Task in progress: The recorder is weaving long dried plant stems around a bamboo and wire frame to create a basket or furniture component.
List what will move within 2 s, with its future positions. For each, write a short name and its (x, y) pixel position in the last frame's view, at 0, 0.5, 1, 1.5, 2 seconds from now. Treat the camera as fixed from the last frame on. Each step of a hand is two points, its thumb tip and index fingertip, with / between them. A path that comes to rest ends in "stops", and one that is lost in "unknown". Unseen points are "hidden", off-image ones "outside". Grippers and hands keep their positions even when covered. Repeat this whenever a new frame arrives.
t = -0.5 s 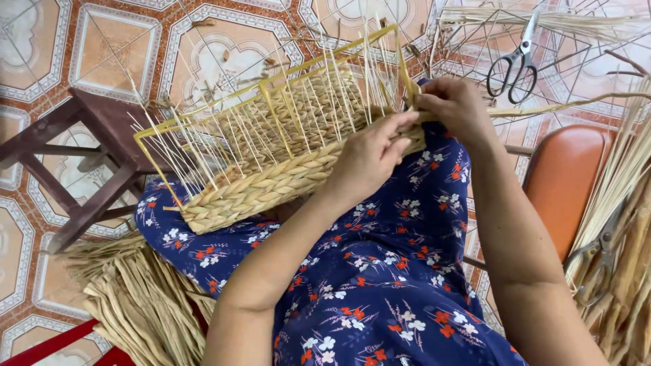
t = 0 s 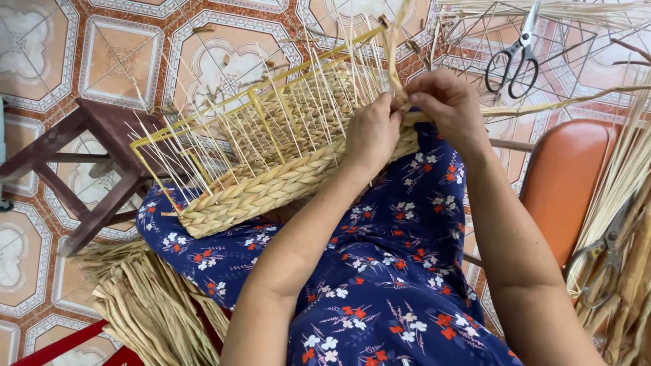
long dried plant stem: (394, 63) (387, 52) (393, 61) (416, 68) (492, 100)
long dried plant stem: (529, 110) (519, 111) (516, 113) (519, 127) (514, 124)
left hand: (402, 110)/(398, 105) (397, 106)/(395, 115) (395, 111)/(397, 115) (396, 116)/(395, 120) (351, 99)/(357, 90)
right hand: (416, 92)/(416, 84) (408, 92)/(396, 81) (417, 97)/(417, 91) (459, 97)/(457, 93) (505, 95)/(505, 88)

